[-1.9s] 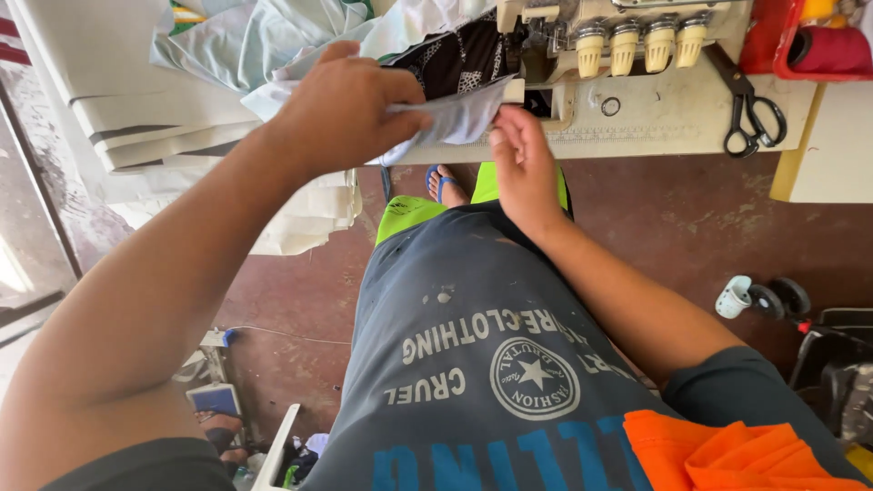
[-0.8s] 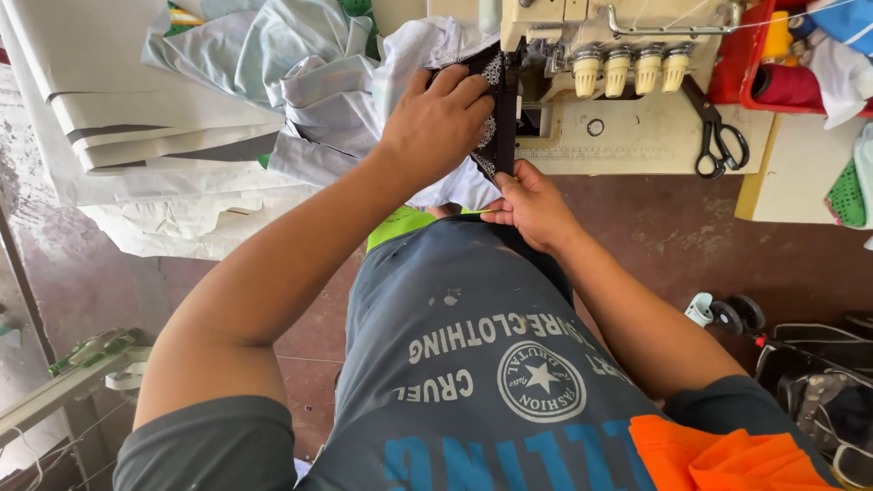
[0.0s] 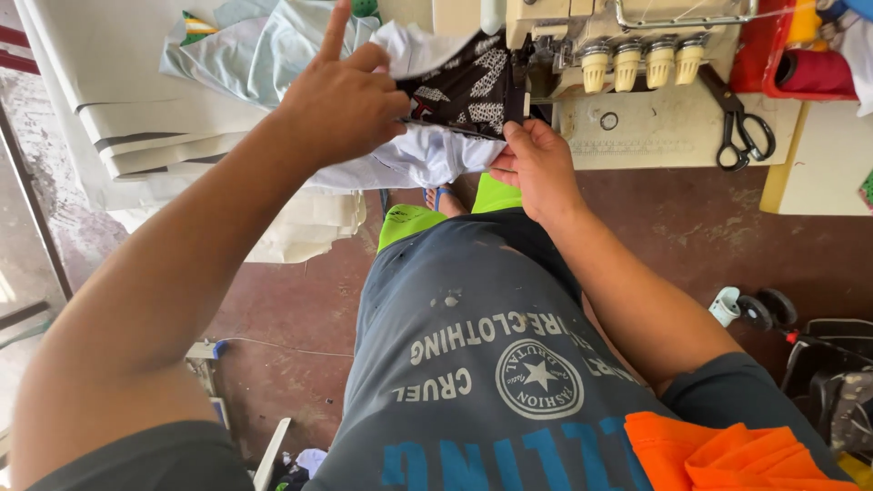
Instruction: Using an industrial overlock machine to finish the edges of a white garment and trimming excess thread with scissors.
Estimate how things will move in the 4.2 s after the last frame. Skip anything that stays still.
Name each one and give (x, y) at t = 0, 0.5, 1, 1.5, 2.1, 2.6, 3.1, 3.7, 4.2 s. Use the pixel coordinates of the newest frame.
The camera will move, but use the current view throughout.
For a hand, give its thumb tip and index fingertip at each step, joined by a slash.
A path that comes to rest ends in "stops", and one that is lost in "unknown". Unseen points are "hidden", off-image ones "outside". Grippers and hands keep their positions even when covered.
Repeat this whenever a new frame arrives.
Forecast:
white garment with black patterned panel: (423, 109) (415, 106) (410, 119) (413, 117) (424, 103) (432, 113) (422, 101) (419, 97) (439, 99)
left hand: (404, 131)/(395, 112) (446, 206)/(441, 200) (481, 231)/(485, 223) (493, 130)/(494, 114) (484, 79)/(482, 65) (458, 96)/(441, 103) (506, 201)/(501, 191) (493, 101)/(493, 75) (474, 67)/(470, 50)
right hand: (508, 126)/(515, 141) (467, 145)/(459, 141) (509, 142)/(499, 155) (509, 176)/(510, 182) (506, 133)/(507, 142) (467, 155)/(485, 113) (517, 154)/(490, 149) (511, 174)/(515, 173) (515, 152)/(514, 155)

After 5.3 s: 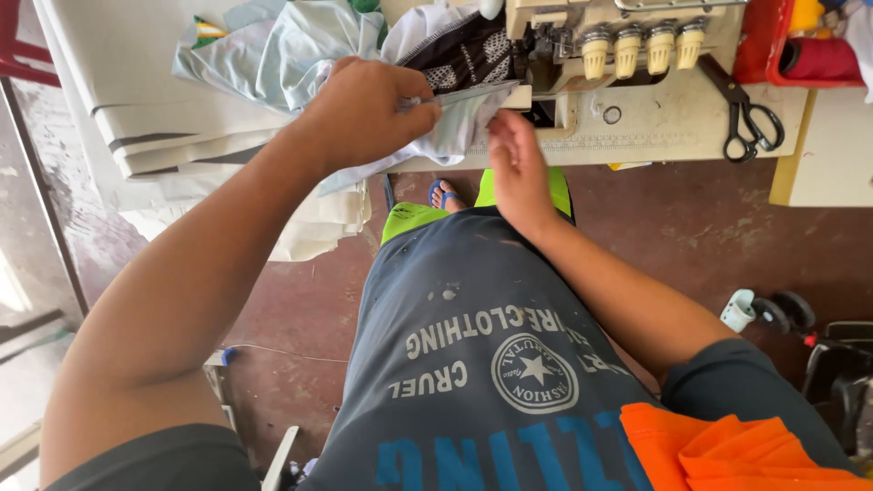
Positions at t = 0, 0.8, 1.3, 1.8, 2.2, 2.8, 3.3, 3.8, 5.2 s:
left hand: (433, 109)/(423, 115) (508, 126)/(510, 97) (488, 75)/(497, 52) unknown
right hand: (491, 143)/(492, 111) (515, 168)/(518, 175) (515, 136)/(523, 146) (522, 117)/(521, 125) (518, 116)/(519, 126) (517, 116)/(519, 130) (470, 133)/(456, 133) (507, 148)/(497, 138) (549, 122)/(554, 135)

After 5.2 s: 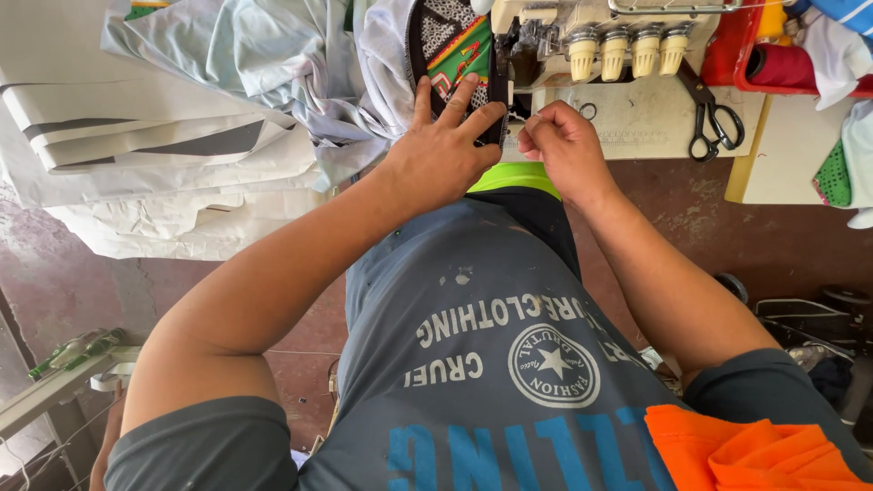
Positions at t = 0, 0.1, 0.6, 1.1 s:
white garment with black patterned panel: (402, 75) (402, 76) (397, 56) (376, 43)
left hand: (484, 157)/(480, 157) (483, 156)/(481, 154) (453, 136)/(476, 121) (470, 71)/(473, 59)
right hand: (530, 121)/(535, 134) (533, 122)/(535, 132) (541, 97)/(537, 106) (608, 112)/(615, 104)

